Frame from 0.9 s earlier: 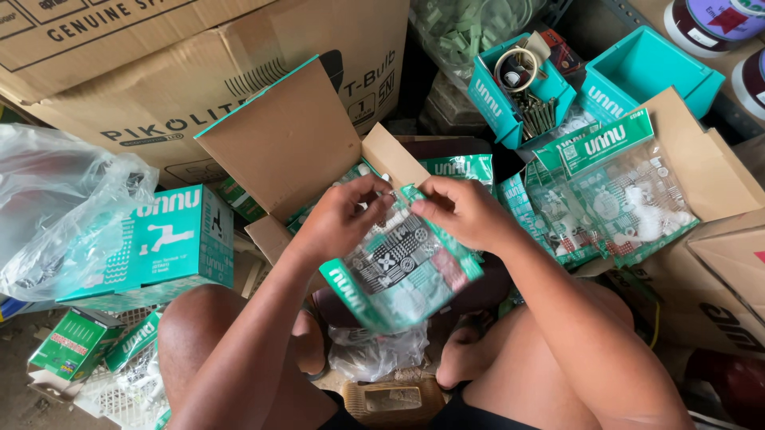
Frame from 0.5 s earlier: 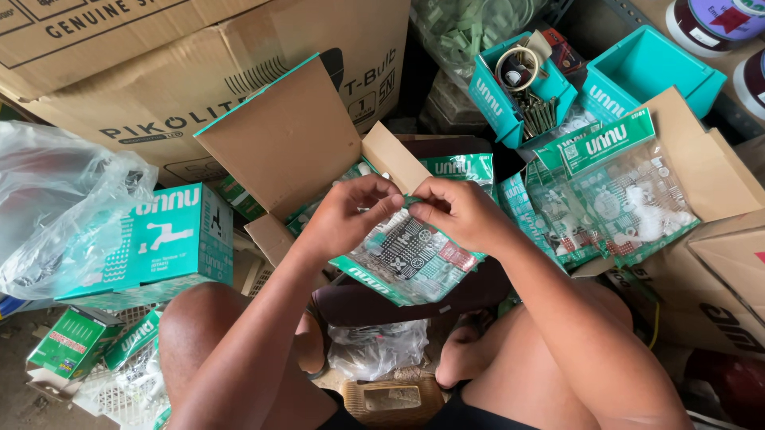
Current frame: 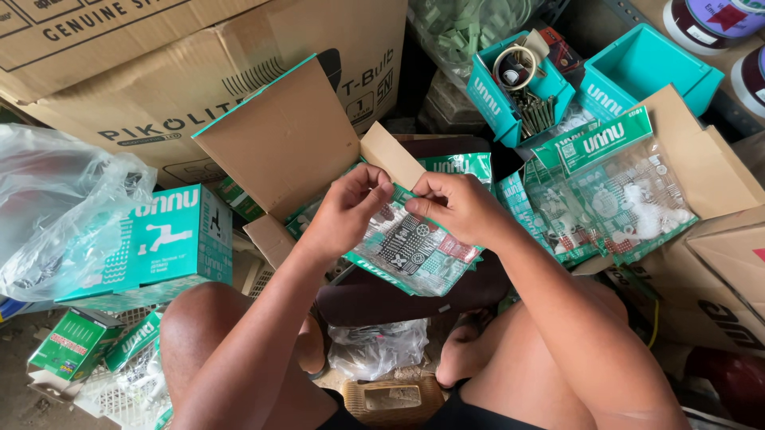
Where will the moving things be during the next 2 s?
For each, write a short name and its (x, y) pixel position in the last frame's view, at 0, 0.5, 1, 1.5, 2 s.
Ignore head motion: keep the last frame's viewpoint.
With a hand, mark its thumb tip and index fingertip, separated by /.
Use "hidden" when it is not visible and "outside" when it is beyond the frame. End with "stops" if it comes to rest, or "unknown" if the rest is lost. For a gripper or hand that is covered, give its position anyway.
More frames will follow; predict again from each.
green and clear UNNU faucet packet: (409, 245) (396, 231) (394, 205) (414, 163) (412, 173)
left hand: (391, 187)/(392, 190) (372, 168)/(373, 171) (328, 145)/(330, 146) (382, 218)/(396, 157) (344, 165)/(337, 188)
right hand: (411, 203)/(416, 205) (410, 210)/(419, 215) (442, 167)/(433, 178) (501, 129)/(471, 132) (482, 153)/(496, 175)

